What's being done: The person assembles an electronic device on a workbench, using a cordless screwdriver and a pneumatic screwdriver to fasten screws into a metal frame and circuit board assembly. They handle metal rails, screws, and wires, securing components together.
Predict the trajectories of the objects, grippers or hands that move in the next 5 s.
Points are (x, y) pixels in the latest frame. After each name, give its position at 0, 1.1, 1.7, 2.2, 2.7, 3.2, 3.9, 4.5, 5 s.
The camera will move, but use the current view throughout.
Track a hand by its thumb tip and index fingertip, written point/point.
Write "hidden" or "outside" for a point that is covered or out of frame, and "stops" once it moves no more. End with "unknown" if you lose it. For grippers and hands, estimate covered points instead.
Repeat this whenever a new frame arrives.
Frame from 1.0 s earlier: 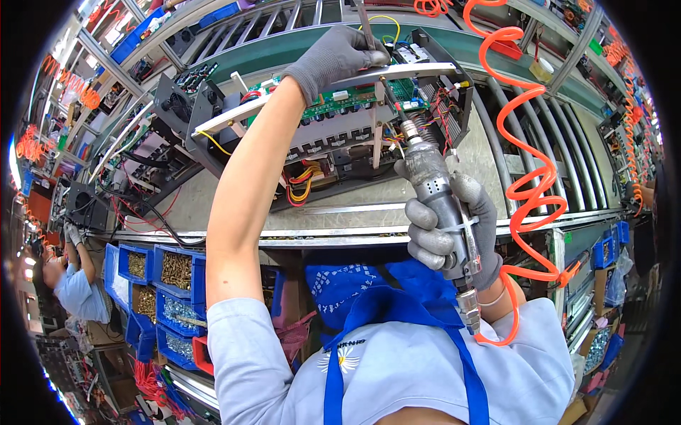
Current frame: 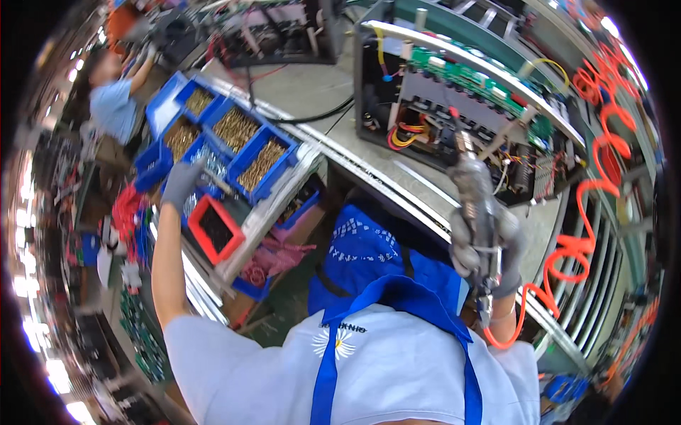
pneumatic screwdriver with orange coiled hose: (478, 207) (419, 167) (394, 165) (392, 162) (381, 156) (368, 152) (399, 148) (403, 147) (407, 152)
left hand: (201, 161)/(201, 173) (404, 15)/(423, 14) (405, 36)/(416, 31) (404, 29)/(419, 31) (396, 26)/(412, 29) (394, 24)/(410, 29) (350, 1)/outside (227, 159)/(223, 162) (214, 156)/(210, 163)
right hand: (512, 214)/(460, 192) (449, 140)/(405, 138) (391, 137)/(388, 134) (432, 129)/(384, 124) (416, 111)/(376, 109) (397, 94)/(364, 102) (448, 97)/(390, 101) (450, 102)/(389, 93) (448, 100)/(394, 101)

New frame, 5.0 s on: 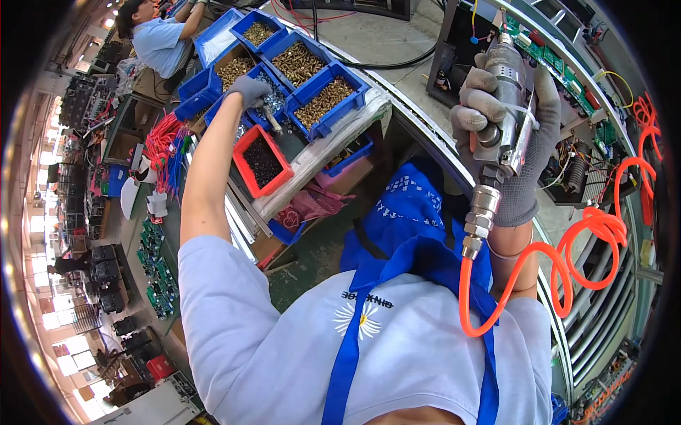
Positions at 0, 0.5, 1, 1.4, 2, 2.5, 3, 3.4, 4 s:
pneumatic screwdriver with orange coiled hose: (503, 112) (497, 115) (497, 119) (490, 118) (479, 110) (482, 153) (534, 222) (558, 244) (579, 235)
metal wrench: hidden outside outside outside outside outside (540, 118) (413, 95) (238, 111)
left hand: (266, 90)/(260, 97) outside outside (508, 5)/outside (512, 5)/(511, 0) (515, 2)/outside (531, 153)/(531, 151) (537, 179)/(539, 175) (245, 112)/(259, 119)
right hand: (547, 76)/(502, 59) (538, 78)/(494, 70) (535, 87)/(496, 77) (528, 88)/(485, 67) (514, 69)/(478, 70) (516, 107)/(471, 96) (588, 213)/(524, 188) (532, 225)/(539, 208) (562, 212)/(576, 199)

